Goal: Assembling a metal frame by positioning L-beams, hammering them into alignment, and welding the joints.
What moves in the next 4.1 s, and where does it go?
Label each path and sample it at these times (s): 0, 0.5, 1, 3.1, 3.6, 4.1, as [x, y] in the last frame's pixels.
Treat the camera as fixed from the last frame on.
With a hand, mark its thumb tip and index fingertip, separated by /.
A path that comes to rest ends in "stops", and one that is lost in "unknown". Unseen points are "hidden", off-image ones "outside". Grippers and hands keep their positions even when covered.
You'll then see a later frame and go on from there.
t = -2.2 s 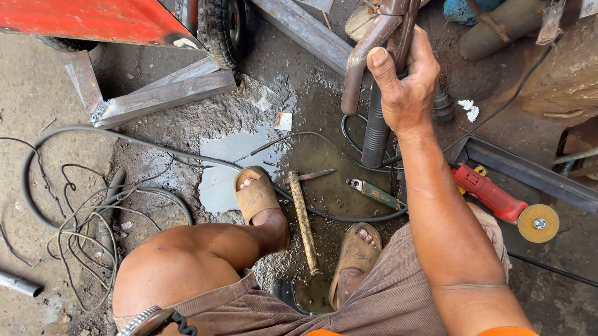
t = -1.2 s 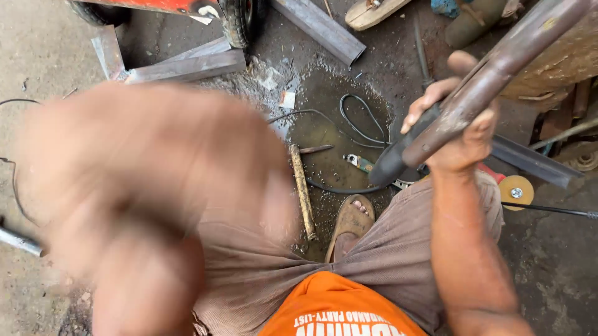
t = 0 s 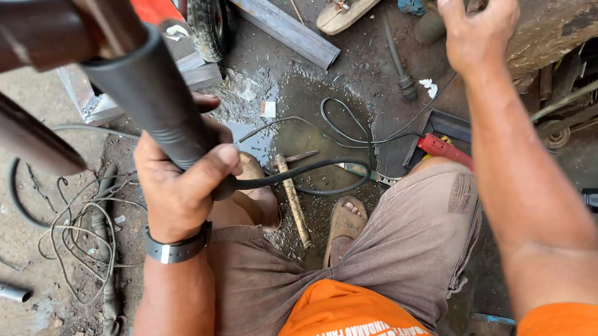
welding electrode holder with black grip and cable: [131, 70] [117, 51] [100, 45] [117, 51] [104, 46] [100, 47]
left hand: [232, 155]/[212, 101] [209, 135]/[200, 88] [201, 131]/[192, 86] [200, 133]/[197, 95] [191, 128]/[189, 89] [183, 126]/[184, 91]

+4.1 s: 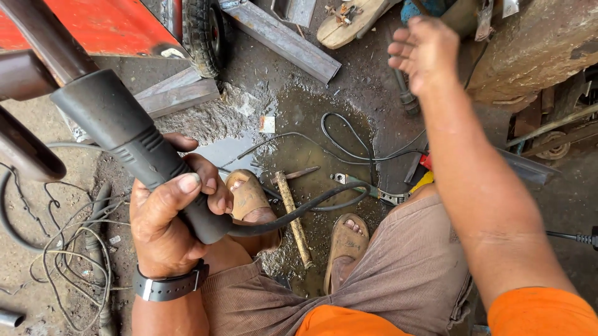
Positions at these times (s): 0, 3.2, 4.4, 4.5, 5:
welding electrode holder with black grip and cable: [96, 105] [87, 81] outside outside [16, 168]
welded L-shaped angle-iron frame piece: [297, 11] hidden [211, 119] [216, 116] [257, 102]
left hand: [189, 183]/[188, 141] [182, 155]/[180, 119] [110, 217]/[96, 178] [108, 215]/[97, 178] [118, 203]/[106, 169]

